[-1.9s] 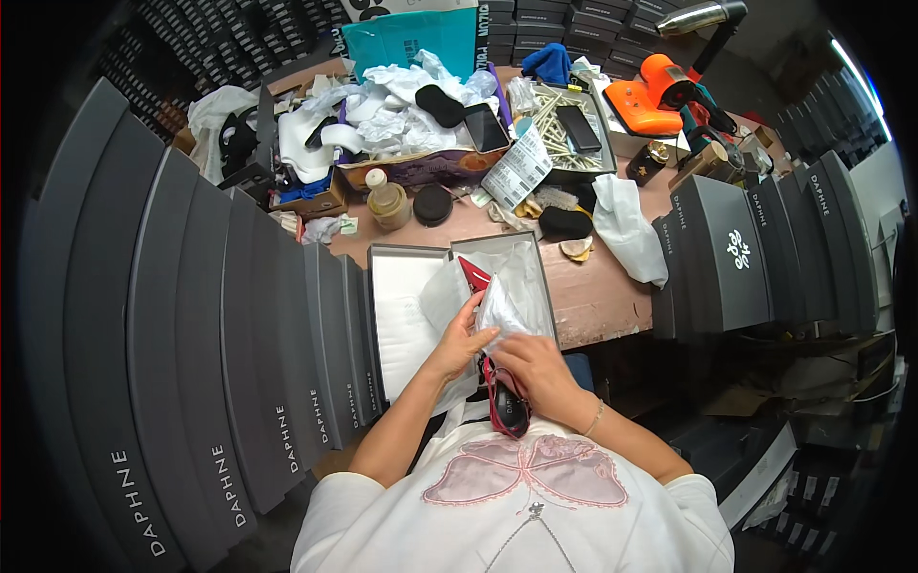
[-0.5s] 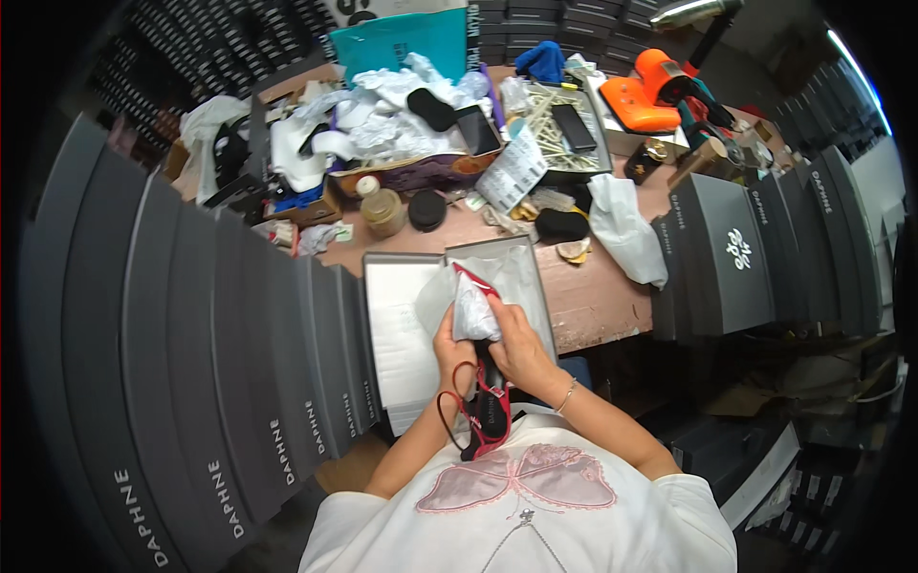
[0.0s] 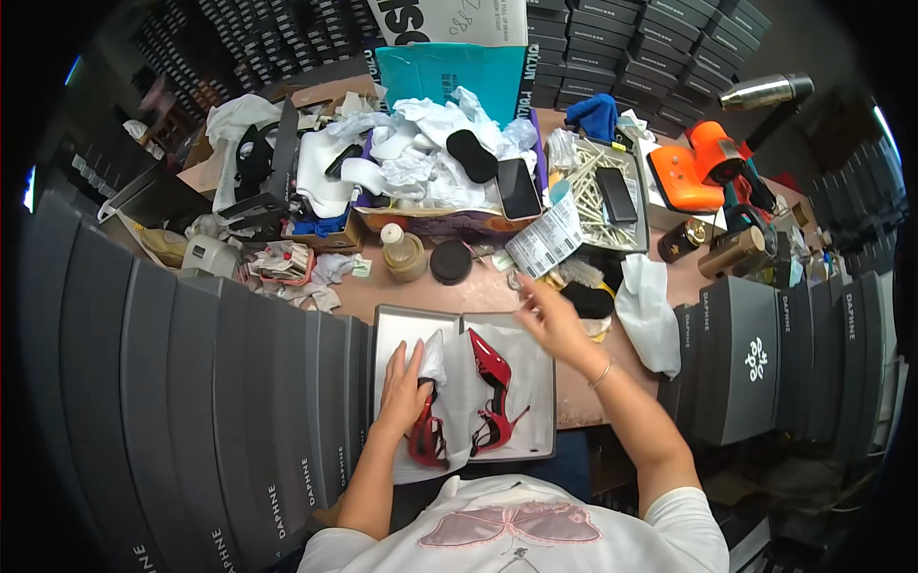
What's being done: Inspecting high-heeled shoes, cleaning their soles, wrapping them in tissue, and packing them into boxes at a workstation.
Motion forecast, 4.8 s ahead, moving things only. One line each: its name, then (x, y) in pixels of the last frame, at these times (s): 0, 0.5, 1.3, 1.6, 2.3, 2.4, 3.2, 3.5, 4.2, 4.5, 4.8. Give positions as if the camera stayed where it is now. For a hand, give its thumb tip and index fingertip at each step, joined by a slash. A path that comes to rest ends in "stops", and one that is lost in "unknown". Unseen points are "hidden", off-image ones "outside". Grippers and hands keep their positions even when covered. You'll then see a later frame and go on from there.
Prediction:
red high-heeled shoe: (427, 408) (446, 392) (452, 422) stops
long thin white wrapping sheet: (518, 136) (516, 133) (451, 271) (465, 323) (510, 405) (507, 411) (560, 378) (661, 337) (562, 345) (508, 370) (474, 382)
translucent white wrapping sheet: hidden hidden (396, 245) (429, 283) (487, 370) (472, 377) (456, 348) (417, 221) (441, 106) stops
left hand: (427, 382)/(421, 344) (432, 386)/(425, 368) (439, 265)/(440, 259) (474, 323)/(469, 311) (474, 400)/(483, 386) (481, 408)/(489, 396) (451, 373)/(466, 375) (373, 224)/(381, 213) (546, 312)/(541, 271) (475, 335)/(472, 329) (426, 333)/(421, 324)
right hand: (515, 317)/(519, 278) (495, 147)/(502, 137) (510, 292)/(520, 289) (486, 339)/(495, 319) (555, 381)/(554, 373) (550, 385)/(552, 371) (608, 360)/(604, 351) (693, 355)/(691, 345) (590, 330)/(582, 322) (528, 429)/(555, 372) (540, 414)/(543, 401)

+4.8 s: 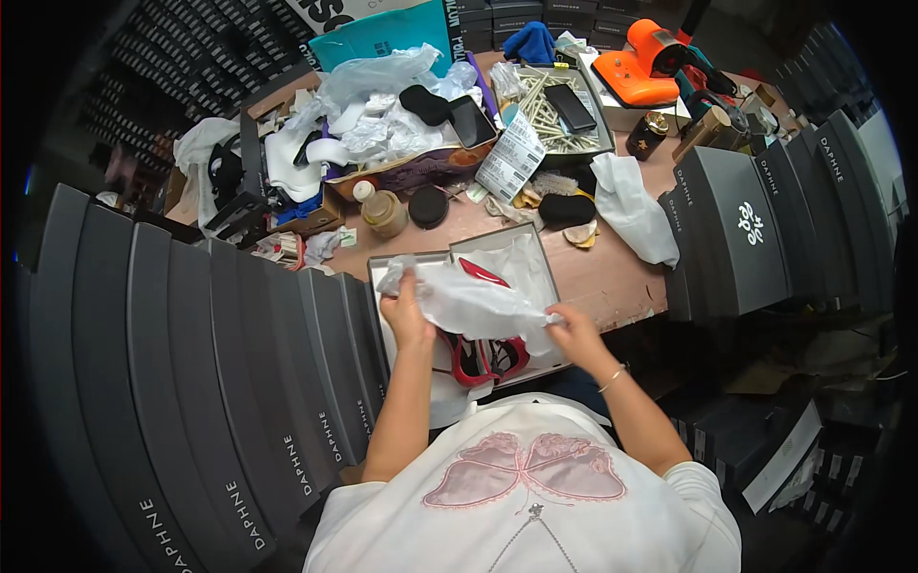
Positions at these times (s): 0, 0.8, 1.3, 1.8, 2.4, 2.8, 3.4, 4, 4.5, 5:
red high-heeled shoe: (499, 341) (499, 341) (499, 341) (499, 341) (526, 348) (467, 359) (524, 408) (510, 409) (510, 390) (525, 403)
long thin white wrapping sheet: (470, 305) (524, 323) (506, 319) (558, 256) (520, 257) (544, 243) (480, 326) (473, 331) (483, 335) (501, 327)
left hand: (414, 271)/(408, 266) (403, 318)/(408, 310) (420, 322)/(417, 319) (395, 312)/(395, 301) (488, 313)/(490, 291) (472, 348)/(485, 333) (496, 357)/(497, 335) (490, 366)/(494, 350) (508, 375)/(512, 357) (526, 389)/(541, 366)
right hand: (547, 327)/(547, 313) (631, 294)/(633, 292) (554, 289)/(546, 267) (561, 277)/(553, 280) (526, 330)/(519, 330) (582, 297)/(583, 285) (540, 369)/(537, 356) (571, 373)/(569, 361) (583, 366)/(573, 356) (514, 352)/(487, 319)

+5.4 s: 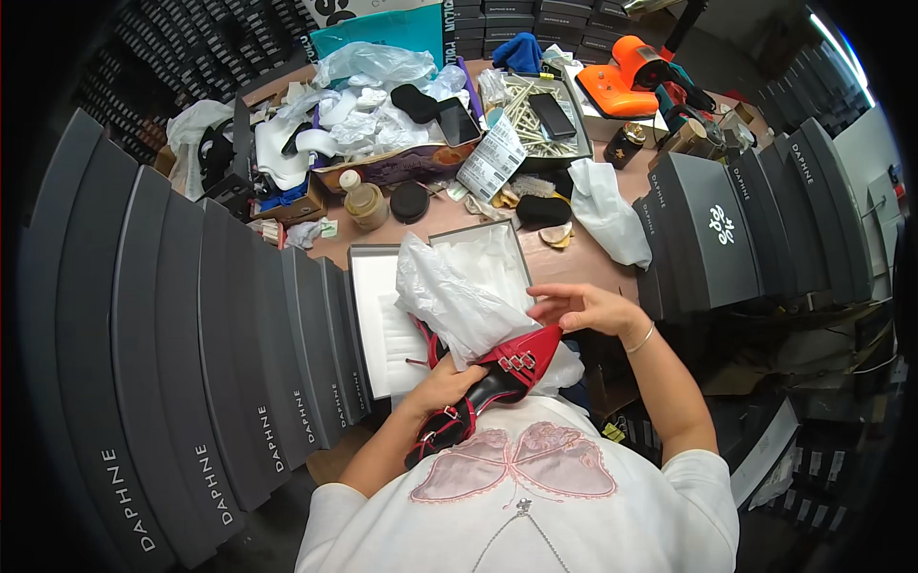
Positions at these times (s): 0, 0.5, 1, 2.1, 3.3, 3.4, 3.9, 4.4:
red high-heeled shoe: (488, 387) (482, 377) (464, 356) (469, 370) (492, 357) (492, 350) (484, 351) (483, 357)
long thin white wrapping sheet: (459, 305) (462, 303) (494, 324) (509, 347) (481, 307) (481, 298) stops
left hand: (483, 365)/(491, 343) (473, 363)/(489, 343) (462, 341)/(472, 302) (469, 364)/(477, 328) (481, 330)/(469, 288) (479, 329)/(466, 285) (470, 327)/(455, 287) (472, 319)/(462, 290)
right hand: (563, 325)/(532, 293) (553, 337)/(544, 326) (505, 354)/(499, 346) (557, 329)/(558, 331) (494, 349)/(490, 338) (500, 339)/(494, 317) (490, 320)/(484, 275) (493, 323)/(492, 284)

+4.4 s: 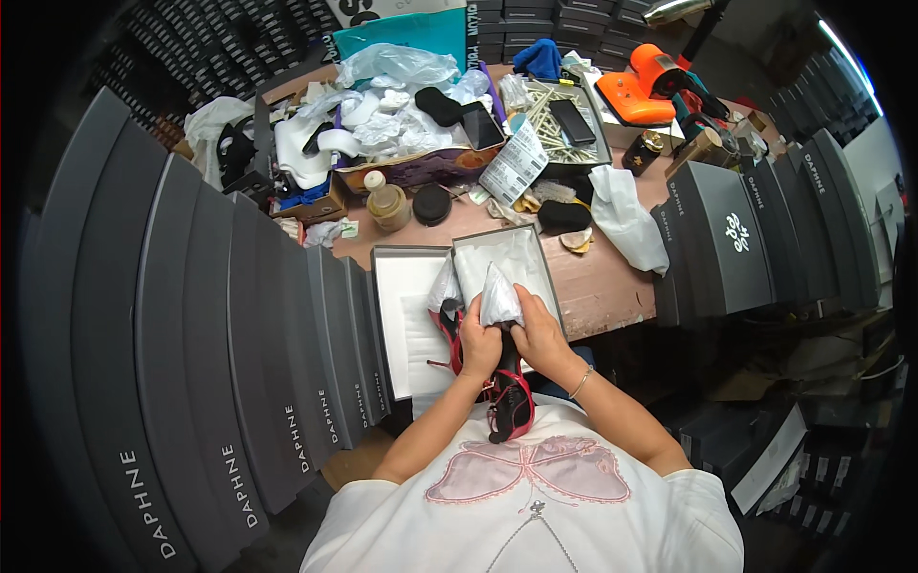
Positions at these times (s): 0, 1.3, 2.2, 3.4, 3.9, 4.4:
red high-heeled shoe: (505, 358) (616, 279) (617, 315) (623, 290) (608, 287) (586, 275)
long thin white wrapping sheet: (499, 298) (611, 244) hidden hidden hidden hidden
white fabric shoe bag: (502, 255) (536, 257) (559, 254) (641, 271) (637, 215) (609, 265)
left hand: (496, 321)/(486, 291) (512, 292)/(506, 283) (545, 324)/(543, 323) (604, 273)/(604, 258) (601, 299)/(615, 280) (595, 363)/(618, 344)
right hand: (518, 325)/(518, 286) (616, 324)/(619, 290) (696, 321)/(650, 310) (670, 292)/(637, 284) (621, 293)/(602, 272) (566, 307)/(566, 284)

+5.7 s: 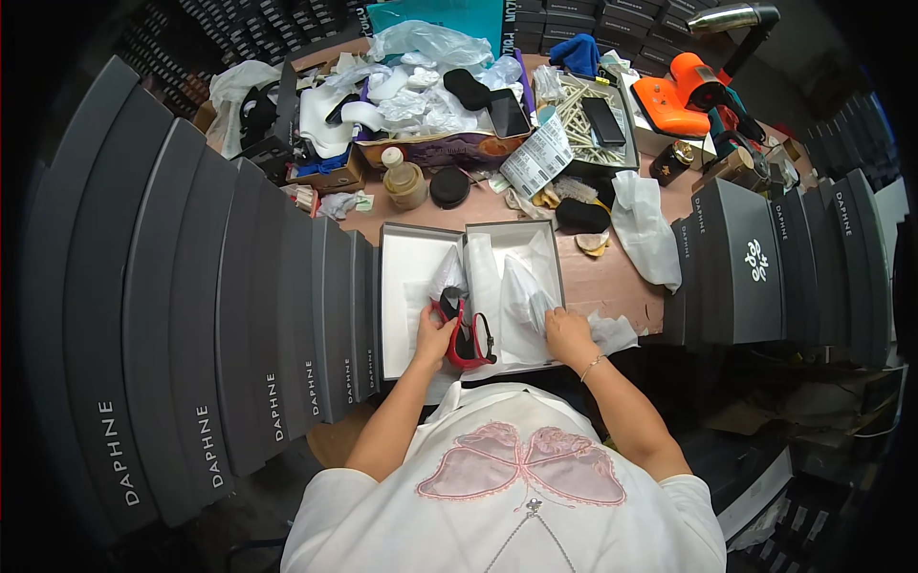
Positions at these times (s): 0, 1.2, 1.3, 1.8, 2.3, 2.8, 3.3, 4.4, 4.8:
red high-heeled shoe: (455, 309) (436, 292) (436, 292) (438, 288) (451, 221) (463, 209) stops
red high-heeled shoe: (531, 304) (604, 319) (591, 318) (638, 297) (687, 318) (678, 310) (561, 259) hidden hidden
thin white wrapping sheet: (449, 272) (453, 248) (453, 248) (455, 243) (472, 173) (491, 187) stops
white fabric shoe bag: (534, 304) (604, 309) (589, 307) (637, 291) (687, 314) (676, 308) (560, 253) hidden hidden
white fabric shoe bag: (644, 229) (644, 229) (644, 229) (644, 229) (644, 229) (644, 229) (644, 229) (646, 214) (648, 198)
white foam liner sheet: (491, 294) (518, 294) (513, 301) (534, 292) (557, 290) (544, 300) (503, 302) (538, 305) (552, 299)
left hand: (451, 316)/(432, 304) (572, 328)/(572, 320) (573, 341)/(577, 330) (431, 280)/(420, 247) (448, 210)/(441, 186) (529, 333)/(535, 311) (465, 308)/(445, 272) (515, 322)/(511, 294) (555, 282)/(531, 246)
right hand: (550, 332)/(551, 320) (605, 324)/(593, 307) (592, 318)/(582, 302) (630, 310)/(627, 297) (688, 315)/(685, 296) (672, 308)/(670, 290) (560, 312)/(555, 280) (618, 220)/(638, 193) (617, 225)/(619, 221)

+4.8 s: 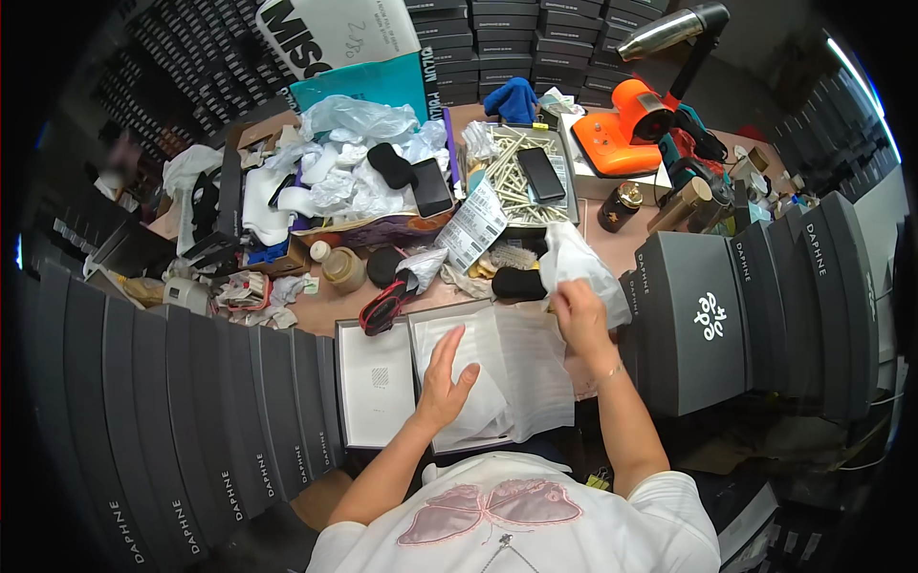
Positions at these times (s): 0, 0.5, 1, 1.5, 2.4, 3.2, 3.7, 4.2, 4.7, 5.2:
red high-heeled shoe: (397, 292) (397, 292) (393, 296) (374, 358) (569, 404) (512, 393) (505, 405) (512, 411) (481, 399) (434, 412)
thin white wrapping sheet: (422, 266) (422, 266) (418, 266) (364, 298) (543, 335) hidden hidden hidden hidden hidden
white fabric shoe bag: (582, 269) (345, 406) (339, 454) (314, 464) (420, 468) (445, 478) (426, 469) (406, 525) (407, 508) (370, 500)
left hand: (483, 368)/(460, 330) (344, 407)/(323, 385) (381, 477)/(366, 451) (353, 420)/(369, 411) (411, 392)/(407, 358) (403, 405)/(415, 380) (449, 402)/(452, 388) (480, 441)/(493, 427) (503, 482)/(513, 475) (377, 407)/(381, 400)
right hand: (555, 297)/(557, 292) (404, 453)/(405, 443) (382, 339)/(390, 289) (405, 420)/(394, 413) (617, 470)/(597, 409) (576, 407)/(529, 392) (595, 417)/(542, 408) (545, 432)/(516, 403) (496, 424)/(488, 390) (453, 415)/(455, 377)

